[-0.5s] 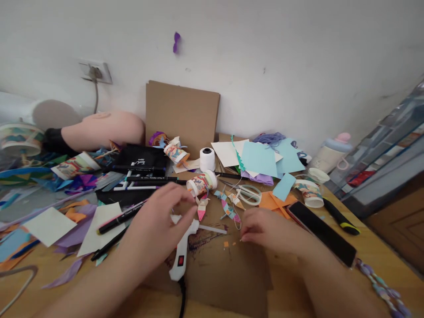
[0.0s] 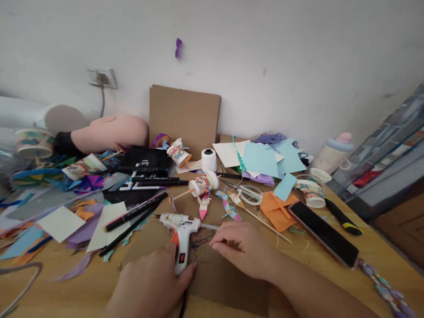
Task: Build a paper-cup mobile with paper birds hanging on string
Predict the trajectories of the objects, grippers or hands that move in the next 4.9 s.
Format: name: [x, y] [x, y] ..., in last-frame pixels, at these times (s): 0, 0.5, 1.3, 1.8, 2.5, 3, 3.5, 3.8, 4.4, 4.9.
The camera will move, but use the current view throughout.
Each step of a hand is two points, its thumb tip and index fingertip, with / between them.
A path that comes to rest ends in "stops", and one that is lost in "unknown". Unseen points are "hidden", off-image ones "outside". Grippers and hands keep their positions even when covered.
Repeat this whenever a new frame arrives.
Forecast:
white hot glue gun: [184, 232] [194, 225] [252, 198] [253, 198] [257, 204] [255, 209] [243, 218] stops
cream paper bird with pink wing tips: [203, 206] [203, 206] [207, 200] [203, 236] [229, 225] [213, 208] [193, 194] stops
piece of white string: [246, 229] [254, 231] hidden hidden hidden hidden hidden hidden hidden hidden
left hand: [187, 257]/[174, 263] [196, 266]/[188, 270] [204, 212]/[198, 209] [190, 241]/[190, 235] [221, 221]/[217, 225] [216, 208]/[211, 214] [194, 195]/[192, 204] [193, 195]/[190, 207] stops
right hand: [212, 245]/[209, 253] [213, 285]/[192, 287] [249, 197]/[239, 207] [249, 196]/[239, 204] [231, 216]/[231, 216] [233, 215]/[232, 216] [240, 221]/[227, 228] [241, 218]/[226, 229] [238, 217]/[234, 242] [238, 218]/[230, 240]

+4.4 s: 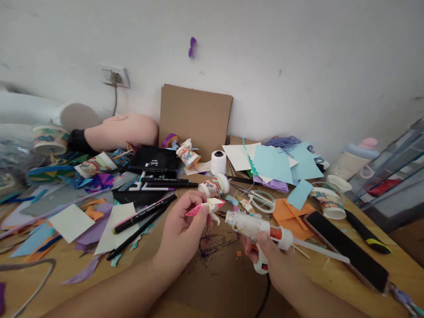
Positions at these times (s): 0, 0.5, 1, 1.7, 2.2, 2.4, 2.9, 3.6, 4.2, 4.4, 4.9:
white hot glue gun: [260, 232] [260, 232] [260, 232] [261, 231] [260, 232] [260, 232] [260, 231] [260, 230] [263, 226] [269, 221] [216, 247]
cream paper bird with pink wing tips: [210, 207] [210, 206] [210, 206] [210, 206] [210, 206] [210, 206] [210, 205] [210, 205] [211, 205] [202, 195] [174, 182]
left hand: [208, 204]/[204, 215] [207, 203]/[203, 215] [206, 204]/[201, 216] [205, 205]/[202, 215] [207, 205]/[204, 216] [207, 206]/[204, 217] [207, 205]/[204, 216] [208, 205]/[205, 216] [209, 204]/[205, 214] [201, 197]/[197, 204] [173, 181]/[171, 189]
right hand: [256, 229]/[248, 255] [255, 229]/[244, 252] [254, 231]/[244, 250] [256, 228]/[252, 255] [256, 226]/[256, 257] [254, 226]/[255, 258] [256, 225]/[256, 255] [255, 225]/[247, 250] [257, 220]/[246, 239] [273, 211]/[254, 228] [218, 249]/[214, 250]

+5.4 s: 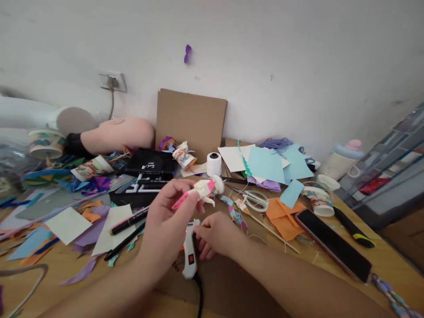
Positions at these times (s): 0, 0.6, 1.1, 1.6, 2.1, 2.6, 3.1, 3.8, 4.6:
white hot glue gun: [201, 250] [189, 261] stops
cream paper bird with pink wing tips: [199, 191] [210, 209] [212, 210] [223, 227] [227, 236] [227, 240] [227, 240] [222, 226] [216, 216]
piece of white string: [258, 237] [244, 245] [242, 244] [244, 222] [236, 230] [233, 234] [238, 233] [244, 231] [231, 241]
left hand: [194, 191]/[191, 199] [208, 210]/[202, 218] [211, 209]/[203, 217] [228, 224]/[217, 226] [232, 228]/[221, 233] [233, 232]/[223, 235] [233, 233]/[224, 235] [225, 222]/[215, 223] [217, 215]/[211, 216]

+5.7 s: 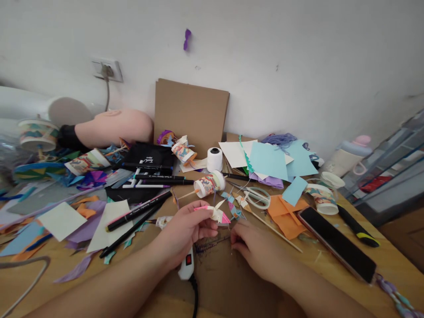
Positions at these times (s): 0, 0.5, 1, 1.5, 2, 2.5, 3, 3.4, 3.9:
cream paper bird with pink wing tips: [216, 214] [220, 217] [225, 226] [226, 226] [227, 227] [225, 228] [226, 228] [226, 227] [228, 232]
piece of white string: [232, 240] [243, 240] hidden hidden hidden hidden hidden hidden [237, 248]
left hand: [217, 212]/[211, 213] [225, 215]/[213, 216] [234, 226]/[221, 226] [235, 228]/[222, 227] [237, 231]/[222, 229] [233, 234]/[221, 230] [232, 232]/[222, 230] [231, 224]/[221, 228] [231, 222]/[222, 229]
right hand: [238, 246]/[234, 246] [240, 228]/[245, 235] [231, 229]/[231, 237] [230, 229]/[227, 236] [230, 229]/[227, 235] [231, 231]/[226, 234] [229, 231]/[227, 237] [231, 229]/[231, 236] [233, 228]/[235, 235]

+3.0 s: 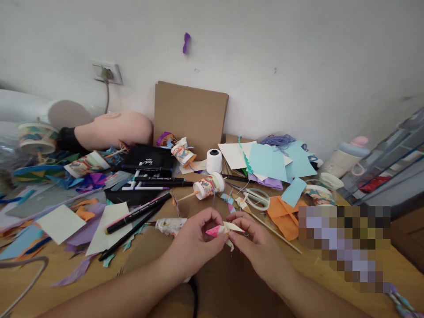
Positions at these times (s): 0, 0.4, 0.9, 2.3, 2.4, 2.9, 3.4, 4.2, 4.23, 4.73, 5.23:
cream paper bird with pink wing tips: [225, 230] [225, 228] [227, 233] [227, 237] [227, 236] [227, 233] [222, 228] [226, 237] [226, 237] [226, 238] [233, 253]
piece of white string: hidden hidden [236, 249] [234, 252] [234, 252] [234, 250] [240, 226] [243, 230] [243, 230] [260, 218] [246, 223]
left hand: [231, 233]/[221, 231] [230, 226]/[220, 230] [231, 224]/[221, 231] [235, 239]/[225, 234] [234, 238]/[226, 233] [237, 243]/[229, 239] [223, 230]/[224, 228] [221, 243]/[228, 239] [221, 243]/[227, 239] [222, 241]/[226, 240] [225, 258]/[228, 260]
right hand: [228, 232]/[226, 239] [230, 231]/[230, 238] [233, 229]/[235, 236] [230, 236]/[238, 244] [231, 234]/[238, 243] [231, 233]/[236, 239] [242, 223]/[242, 242] [249, 226]/[244, 239] [249, 226]/[245, 239] [283, 203]/[276, 215] [270, 191]/[271, 186]

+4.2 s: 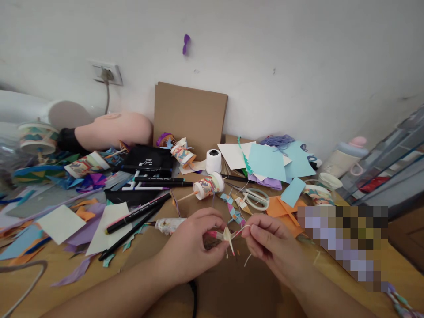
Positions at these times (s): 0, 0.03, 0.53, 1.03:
cream paper bird with pink wing tips: [226, 237] [226, 237] [226, 237] [232, 253]
piece of white string: [242, 230] [243, 230] [259, 217] [246, 223]
left hand: [221, 242]/[227, 239] [221, 242]/[227, 239] [221, 241]/[225, 239] [224, 257]/[227, 259]
right hand: [248, 225]/[243, 238] [248, 225]/[244, 238] [282, 203]/[275, 214] [269, 191]/[270, 186]

